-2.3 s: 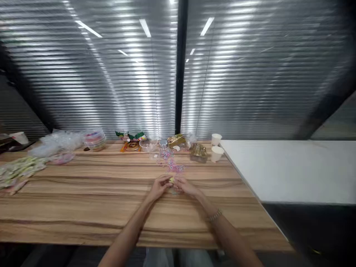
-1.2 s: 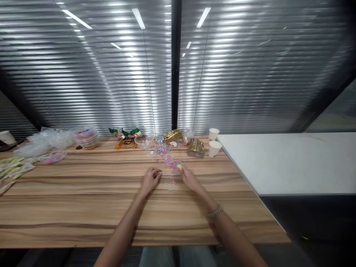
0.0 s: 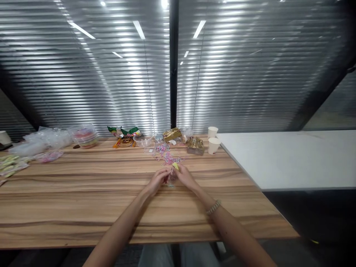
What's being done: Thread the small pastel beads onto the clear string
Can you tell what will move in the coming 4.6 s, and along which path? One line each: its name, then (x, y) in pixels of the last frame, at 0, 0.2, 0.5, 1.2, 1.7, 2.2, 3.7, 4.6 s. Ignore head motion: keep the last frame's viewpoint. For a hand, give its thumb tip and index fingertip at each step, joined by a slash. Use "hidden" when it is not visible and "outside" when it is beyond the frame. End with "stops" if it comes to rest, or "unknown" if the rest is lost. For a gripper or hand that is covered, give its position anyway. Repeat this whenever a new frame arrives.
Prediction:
small yellow ribbon piece: (176, 166) (174, 164) (173, 163) (170, 169) (169, 172) (169, 171) (166, 173) (168, 171)
left hand: (171, 172)/(174, 174) (167, 168)/(172, 164) (166, 166)/(168, 164) (168, 172)/(167, 169) (170, 175)/(170, 166) (170, 176)/(169, 165) (166, 168)/(167, 172) (164, 164)/(165, 162)
right hand: (172, 167)/(172, 170) (171, 165)/(170, 169) (171, 165)/(169, 172) (168, 174)/(168, 179) (171, 177)/(169, 173) (172, 177)/(169, 173) (167, 175)/(167, 181) (171, 173)/(169, 178)

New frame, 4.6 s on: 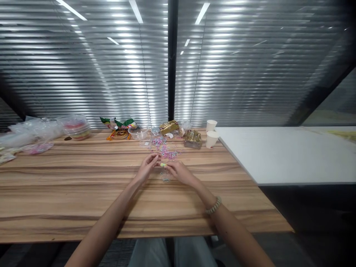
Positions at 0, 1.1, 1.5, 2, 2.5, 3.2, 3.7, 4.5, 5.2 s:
small yellow ribbon piece: (163, 165) (176, 160) (175, 159) (173, 163) (170, 164) (172, 161) (171, 161) (165, 163) (165, 165)
left hand: (159, 158)/(160, 156) (160, 167)/(163, 166) (161, 168)/(163, 170) (163, 169)/(163, 171) (165, 164)/(164, 167) (166, 166)/(167, 163) (166, 167)/(169, 168) (164, 167)/(164, 158) (164, 169)/(167, 169)
right hand: (166, 167)/(164, 172) (172, 155)/(173, 158) (171, 163)/(171, 160) (170, 167)/(169, 165) (164, 168)/(164, 165) (168, 164)/(168, 163) (166, 163)/(166, 165) (166, 163)/(166, 171) (165, 167)/(166, 173)

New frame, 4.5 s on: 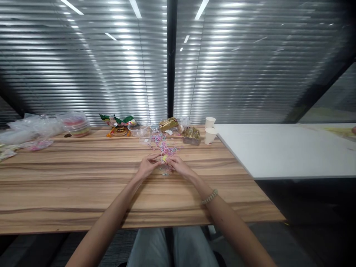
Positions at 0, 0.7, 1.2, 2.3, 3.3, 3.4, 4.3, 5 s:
left hand: (164, 163)/(164, 154) (163, 164)/(166, 164) (166, 163)/(169, 165) (162, 157)/(162, 158) (161, 160)/(159, 155) (162, 161)/(161, 155) (158, 164)/(163, 163) (161, 164)/(163, 161)
right hand: (165, 159)/(166, 166) (165, 162)/(166, 168) (168, 156)/(171, 162) (165, 168)/(162, 167) (167, 158)/(166, 155) (167, 158)/(166, 156) (165, 164)/(162, 162) (167, 162)/(163, 160)

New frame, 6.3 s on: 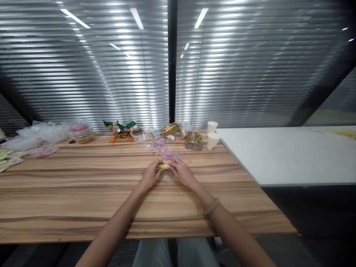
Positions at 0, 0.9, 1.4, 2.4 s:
right hand: (171, 168)/(168, 167) (170, 166)/(167, 166) (168, 167)/(166, 163) (172, 161)/(173, 162)

